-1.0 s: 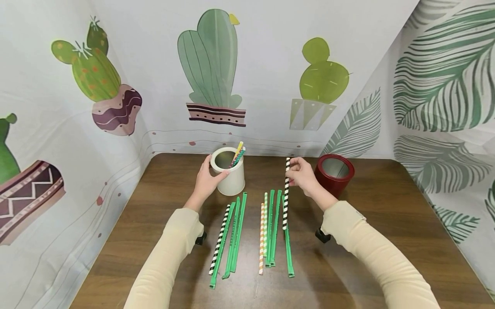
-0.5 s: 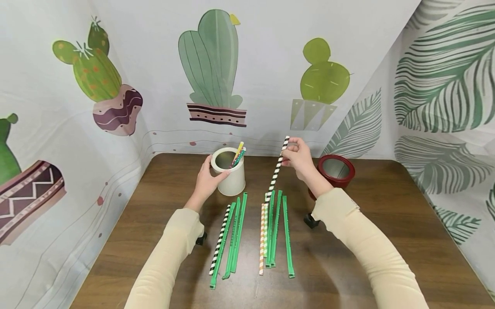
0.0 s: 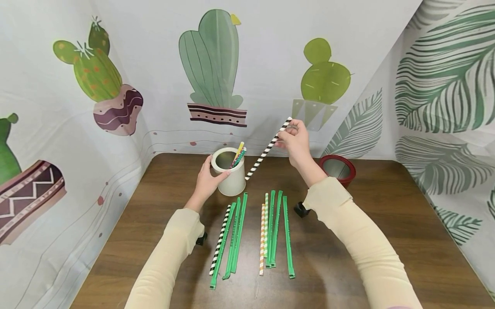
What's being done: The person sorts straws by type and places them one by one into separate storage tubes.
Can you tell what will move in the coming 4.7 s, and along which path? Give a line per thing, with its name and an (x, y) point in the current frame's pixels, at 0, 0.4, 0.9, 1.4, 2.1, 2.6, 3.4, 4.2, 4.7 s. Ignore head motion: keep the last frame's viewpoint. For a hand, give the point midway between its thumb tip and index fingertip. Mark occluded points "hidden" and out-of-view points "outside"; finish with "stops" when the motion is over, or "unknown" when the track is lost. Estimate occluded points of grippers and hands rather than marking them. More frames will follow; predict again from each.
black-and-white striped straw: (268, 149) (263, 137) (250, 145) (247, 150) (243, 155) (240, 157) stops
right hand: (285, 129) (281, 122) (266, 132) (260, 140) (251, 149) (245, 155) (254, 163) (263, 182) (266, 191)

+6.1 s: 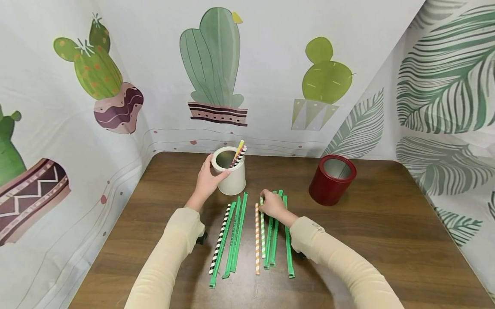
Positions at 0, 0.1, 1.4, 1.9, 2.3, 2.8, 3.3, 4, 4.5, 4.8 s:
green-and-white striped straw: (262, 227) (262, 226) (263, 211) (262, 194) (261, 179) (259, 154) (261, 136) (253, 144) (248, 150) (246, 153)
right hand: (261, 202) (260, 202) (261, 187) (263, 170) (264, 153) (268, 133) (277, 123) (266, 132) (258, 140) (253, 146)

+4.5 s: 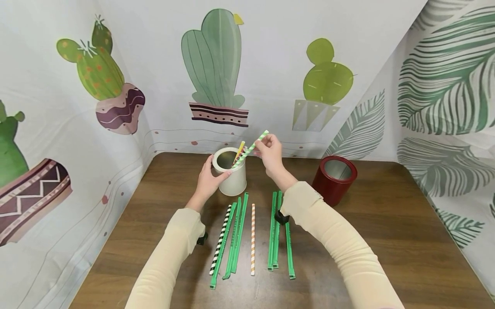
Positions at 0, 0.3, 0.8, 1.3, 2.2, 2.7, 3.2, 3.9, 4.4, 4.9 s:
green-and-white striped straw: (249, 150) (247, 153) (244, 156) stops
right hand: (259, 141) (254, 147) (249, 151) (243, 157) (249, 165) (251, 179) (251, 194) (252, 208) stops

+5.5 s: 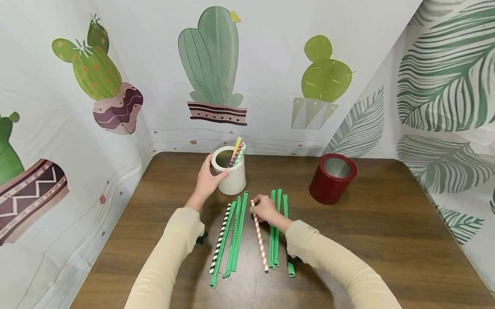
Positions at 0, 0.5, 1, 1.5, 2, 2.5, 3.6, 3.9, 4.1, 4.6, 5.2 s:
orange-and-white striped straw: (259, 236) (257, 220) (256, 206) (255, 185) (252, 153) (251, 138) (241, 153) (240, 156) stops
right hand: (252, 206) (254, 191) (256, 176) (261, 156) (268, 131) (270, 123) (249, 145) (245, 150) (243, 152) (242, 159) (246, 168)

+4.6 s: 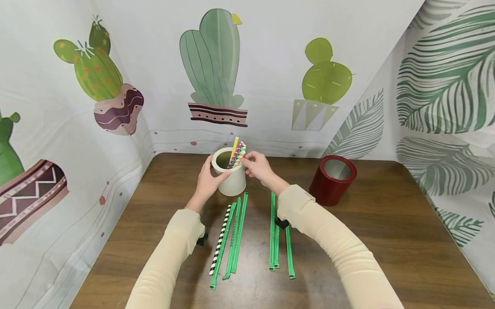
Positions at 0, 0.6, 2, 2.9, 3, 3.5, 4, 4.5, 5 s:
black-and-white striped straw: (220, 239) (220, 239) (220, 239) (231, 241) (236, 240) (246, 237) (241, 235) (237, 238) (245, 236)
bunch of green wrapped straws: (232, 238) (232, 238) (232, 238) (240, 242) (244, 242) (255, 239) (263, 235) stops
right hand: (243, 161) (246, 169) (230, 220) (231, 231) (233, 231) (241, 227) (240, 213) (232, 217) (237, 219)

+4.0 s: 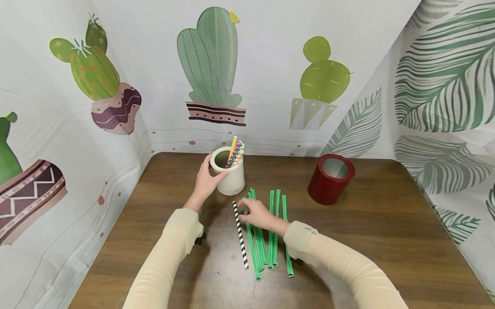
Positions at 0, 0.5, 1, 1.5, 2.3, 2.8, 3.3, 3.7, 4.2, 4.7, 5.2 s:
black-and-white striped straw: (240, 234) (236, 237) (244, 235) (248, 233) (249, 208) (249, 173) (250, 154) (249, 141) (247, 144) (242, 152) (238, 155)
right hand: (238, 212) (231, 216) (236, 218) (239, 217) (246, 193) (250, 161) (254, 142) (254, 133) (254, 139) (248, 148) (241, 156)

